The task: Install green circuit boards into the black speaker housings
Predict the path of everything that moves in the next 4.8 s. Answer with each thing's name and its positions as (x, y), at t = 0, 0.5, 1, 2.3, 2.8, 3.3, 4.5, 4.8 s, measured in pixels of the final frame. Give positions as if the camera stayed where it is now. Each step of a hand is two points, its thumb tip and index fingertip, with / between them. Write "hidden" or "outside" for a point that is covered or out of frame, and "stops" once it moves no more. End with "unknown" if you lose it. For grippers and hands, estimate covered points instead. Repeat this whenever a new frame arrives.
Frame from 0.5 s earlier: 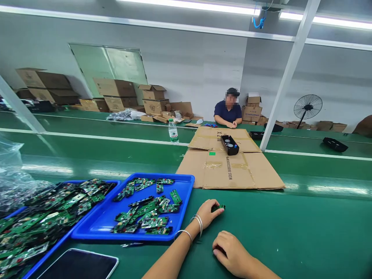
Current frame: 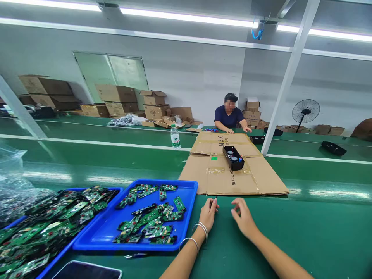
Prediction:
green circuit board: (216, 201) (213, 201) (207, 197) (210, 197) (210, 197) (209, 198) (229, 212) (228, 221)
black speaker housing: (233, 157) (230, 156) (231, 198) (263, 234) stops
left hand: (216, 199)/(217, 207) (213, 199)/(215, 205) (207, 196)/(211, 200) (212, 196)/(214, 202) (212, 195)/(214, 202) (210, 187)/(215, 190) (233, 210)/(230, 205) (229, 212)/(230, 205)
right hand: (234, 211)/(231, 205) (233, 171)/(234, 164) (235, 207)/(230, 210) (290, 181)/(288, 182) (287, 188)/(286, 187) (248, 274)/(240, 275) (234, 228)/(235, 229) (233, 226)/(234, 233)

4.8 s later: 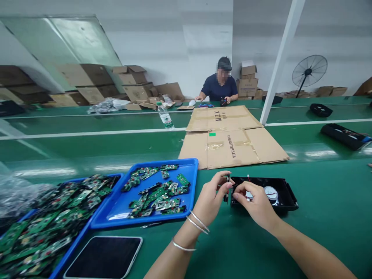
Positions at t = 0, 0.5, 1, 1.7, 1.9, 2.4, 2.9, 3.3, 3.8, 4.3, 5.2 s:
green circuit board: (228, 190) (164, 176) (213, 185) (222, 186) (225, 186) (233, 181) (243, 185) stops
left hand: (229, 182)/(230, 175) (165, 174)/(162, 166) (212, 175)/(212, 173) (220, 176)/(219, 175) (224, 180)/(220, 179) (229, 181)/(227, 176) (242, 192)/(244, 185) (244, 193)/(244, 189) (244, 195)/(247, 191) (243, 189)/(240, 190) (243, 192)/(244, 190)
right hand: (234, 193)/(236, 199) (209, 189)/(198, 181) (256, 217)/(250, 226) (257, 210)/(252, 221) (248, 201)/(248, 205) (249, 185)/(248, 189) (248, 188)/(250, 197) (250, 187)/(251, 196) (250, 187)/(252, 196) (249, 186)/(251, 195) (251, 184)/(252, 193)

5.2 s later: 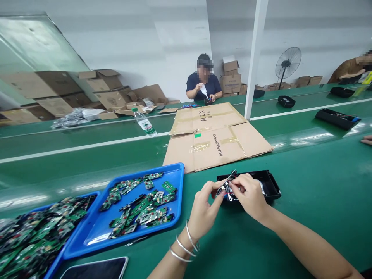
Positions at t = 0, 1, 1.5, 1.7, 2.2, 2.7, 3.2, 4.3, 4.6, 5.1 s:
green circuit board: (226, 183) (235, 184) (226, 194) (224, 196) (223, 195) (220, 200) (221, 194) (238, 190) (235, 181) (239, 185)
left hand: (224, 192)/(226, 189) (216, 186)/(218, 177) (223, 192)/(220, 182) (222, 195)/(221, 184) (219, 201)/(229, 188) (219, 205)/(230, 197) (217, 200)/(226, 191) (238, 191)/(235, 184) (237, 184)/(235, 176) (236, 188)/(240, 178)
right hand: (232, 182)/(234, 191) (237, 179)/(238, 187) (232, 187)/(223, 190) (237, 184)/(229, 182) (232, 194)/(225, 196) (228, 202)/(227, 206) (233, 205)/(228, 203) (245, 181)/(245, 182) (243, 182)/(241, 186) (242, 187)/(241, 187)

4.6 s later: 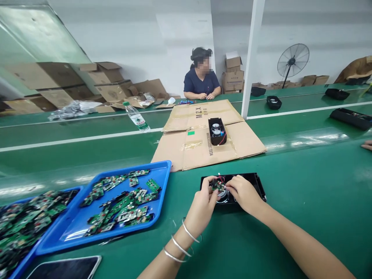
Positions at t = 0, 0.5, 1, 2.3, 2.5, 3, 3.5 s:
left hand: (218, 189)/(218, 180) (217, 193)/(223, 182) (214, 193)/(219, 187) (216, 193)/(216, 190) (217, 192)/(217, 191) (216, 193)/(218, 190) (217, 193)/(220, 189)
right hand: (227, 186)/(225, 190) (226, 192)/(225, 191) (223, 194)/(222, 189) (224, 193)/(226, 200) (224, 193)/(228, 202) (225, 191)/(229, 194) (224, 193)/(225, 194)

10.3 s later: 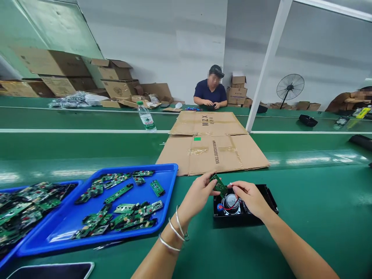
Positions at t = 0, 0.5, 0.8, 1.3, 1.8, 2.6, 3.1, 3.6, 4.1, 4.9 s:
green circuit board: (219, 185) (216, 180) (220, 184) (226, 182) (231, 183) (234, 185) (235, 186) (225, 193) (222, 188) (226, 201)
left hand: (220, 180)/(220, 171) (215, 174)/(216, 164) (223, 180)/(223, 170) (228, 182)/(229, 177) (233, 184)/(234, 183) (234, 188)/(233, 190) (231, 185)/(229, 194) (229, 199)/(231, 196) (228, 193)/(218, 192) (235, 196)/(229, 198)
right hand: (232, 187)/(227, 188) (234, 185)/(233, 187) (232, 189)/(233, 191) (235, 190)/(236, 202) (236, 189)/(237, 202) (237, 189)/(237, 200) (236, 188)/(235, 201) (235, 193)/(231, 200) (245, 202)/(246, 204) (252, 201)/(250, 205)

